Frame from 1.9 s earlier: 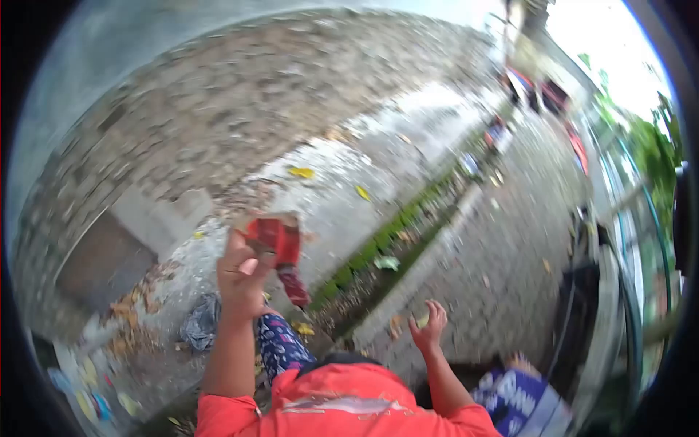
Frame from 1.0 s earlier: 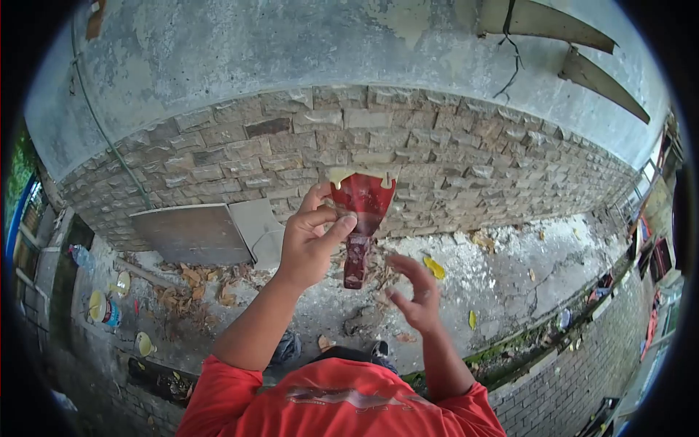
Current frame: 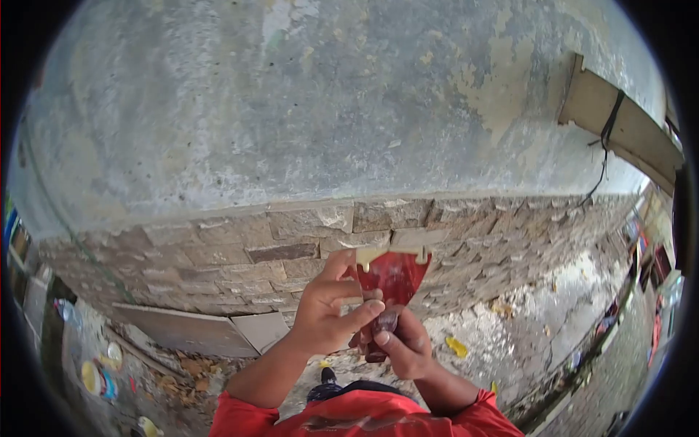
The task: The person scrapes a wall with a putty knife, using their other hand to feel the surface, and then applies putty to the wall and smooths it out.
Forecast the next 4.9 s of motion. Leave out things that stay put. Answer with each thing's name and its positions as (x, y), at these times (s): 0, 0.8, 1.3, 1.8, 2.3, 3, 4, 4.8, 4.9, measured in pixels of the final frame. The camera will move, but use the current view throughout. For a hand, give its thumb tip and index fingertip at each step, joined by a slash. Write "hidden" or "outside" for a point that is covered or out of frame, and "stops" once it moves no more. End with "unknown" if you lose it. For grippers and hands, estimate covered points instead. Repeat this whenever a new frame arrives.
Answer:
metal putty knife with dark red handle: (387, 299) (448, 260) (460, 236) (466, 252) (504, 225) (496, 189) (499, 175) (495, 174) (492, 181)
left hand: (380, 312)/(382, 299) (270, 273)/(272, 270) (299, 242)/(298, 240) (285, 233)/(287, 230) (322, 215)/(323, 213) (377, 147)/(373, 133) (377, 140)/(366, 117) unknown
right hand: (377, 337)/(369, 320) (455, 251)/(464, 248) (453, 250)/(464, 234) (456, 265)/(466, 253) (507, 227)/(501, 222) (496, 190)/(490, 199) (498, 174)/(494, 182) (494, 175)/(490, 186) (491, 179)/(487, 189)

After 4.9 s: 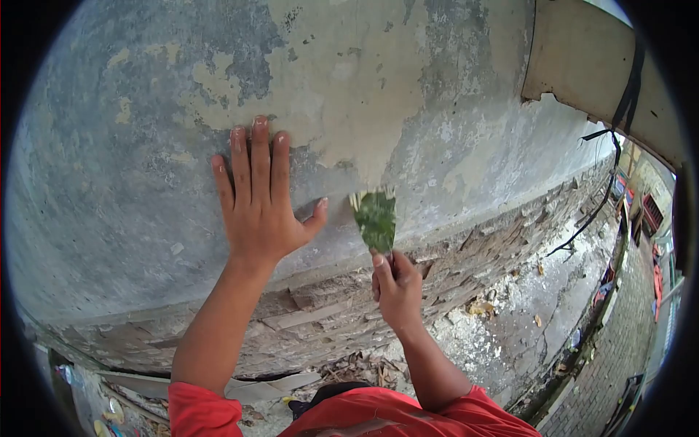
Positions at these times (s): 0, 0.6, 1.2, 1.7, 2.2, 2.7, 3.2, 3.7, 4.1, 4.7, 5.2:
metal putty knife with dark red handle: (381, 248) (382, 252) (382, 250) (386, 226) (394, 245) (405, 229) (439, 167) (426, 205) (449, 237) (373, 205) (256, 244)
right hand: (378, 247)/(375, 262) (376, 257)/(371, 266) (376, 253)/(371, 267) (381, 229)/(375, 246) (390, 246)/(386, 264) (397, 231)/(395, 250) (438, 169)/(429, 196) (422, 205)/(417, 232) (453, 232)/(444, 251) (366, 205)/(367, 232) (247, 255)/(255, 266)

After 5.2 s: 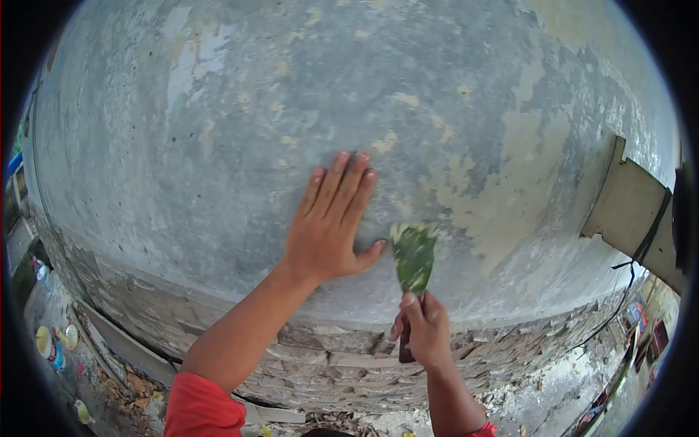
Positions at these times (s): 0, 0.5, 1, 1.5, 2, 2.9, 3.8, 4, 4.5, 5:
metal putty knife with dark red handle: (412, 290) (347, 318) (307, 296) (214, 195) (225, 212) (237, 201) (273, 165) (284, 184) (278, 157) (247, 184)
left hand: (376, 236)/(370, 169) (310, 247)/(299, 180) (245, 234)/(221, 177) (207, 209)/(187, 143) (206, 202)/(181, 141) stops
right hand: (405, 295)/(398, 305) (343, 313)/(336, 328) (301, 293)/(299, 310) (205, 190)/(209, 217) (215, 204)/(220, 233) (227, 198)/(228, 226) (270, 155)/(266, 191) (281, 172)/(272, 205) (274, 140)/(272, 180) (241, 175)/(240, 210)

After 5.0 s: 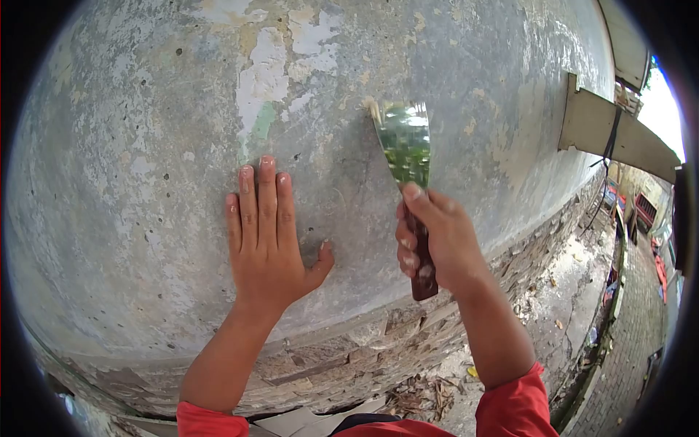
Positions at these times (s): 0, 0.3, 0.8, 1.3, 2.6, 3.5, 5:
metal putty knife with dark red handle: (413, 190) (405, 181) (415, 188) (474, 199) (488, 198) (515, 156) (533, 170)
left hand: (316, 235)/(279, 173) (318, 236)/(279, 173) (313, 237)/(276, 175) (315, 236)/(279, 173) (318, 233)/(285, 171) (318, 232)/(290, 168) (484, 180)/(488, 132)
right hand: (408, 183)/(406, 218) (399, 177)/(398, 212) (413, 180)/(407, 214) (470, 213)/(488, 177) (482, 201)/(483, 172) (513, 168)/(515, 144) (531, 181)/(532, 158)

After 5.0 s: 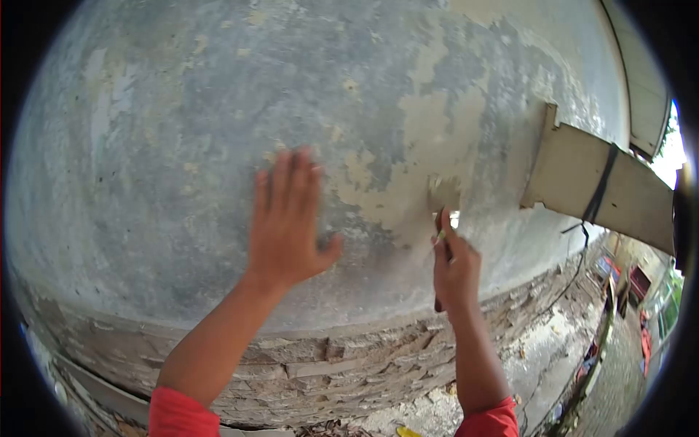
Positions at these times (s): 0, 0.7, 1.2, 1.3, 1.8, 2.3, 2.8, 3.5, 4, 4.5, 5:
metal putty knife with dark red handle: (443, 227) (395, 247) (311, 245) (261, 308) (115, 302) (79, 299) (37, 290) hidden hidden hidden hidden
left hand: (331, 228)/(315, 161) (343, 225)/(325, 155) (182, 256)/(143, 202) (145, 255)/(110, 207) (66, 249)/(47, 211) (49, 288)/(34, 253) unknown
right hand: (437, 242)/(443, 209) (389, 259)/(392, 224) (309, 259)/(305, 220) (264, 313)/(251, 281) (116, 304)/(111, 276) (82, 306)/(72, 274) (41, 296)/(32, 272) unknown

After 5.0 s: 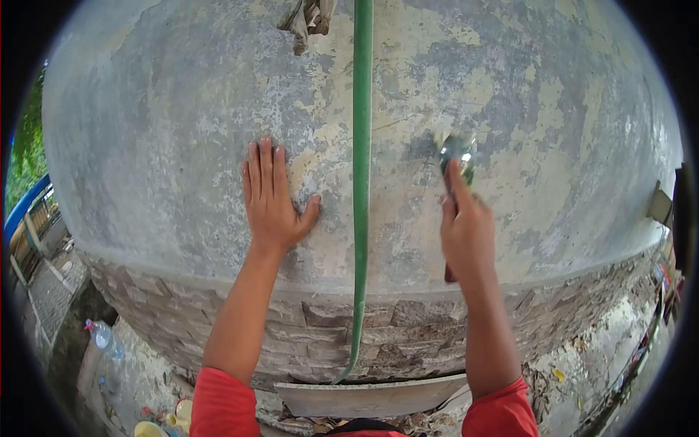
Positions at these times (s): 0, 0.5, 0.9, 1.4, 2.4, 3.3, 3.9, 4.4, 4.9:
metal putty knife with dark red handle: (455, 193) (423, 151) (414, 223) (402, 225) (315, 212) (303, 218) (309, 215) (317, 212) (322, 249)
left hand: (312, 191)/(278, 148) (310, 193)/(278, 147) (312, 194)/(279, 146) (310, 192)/(281, 146) (254, 195)/(249, 167) (257, 196)/(250, 166) (259, 196)/(252, 167) (254, 202)/(250, 167) (259, 207)/(253, 168)
right hand: (444, 200)/(452, 162) (412, 153)/(418, 115) (404, 229)/(412, 191) (395, 233)/(399, 196) (301, 215)/(316, 177) (294, 215)/(309, 181) (297, 212)/(315, 178) (302, 224)/(315, 186) (310, 256)/(319, 221)

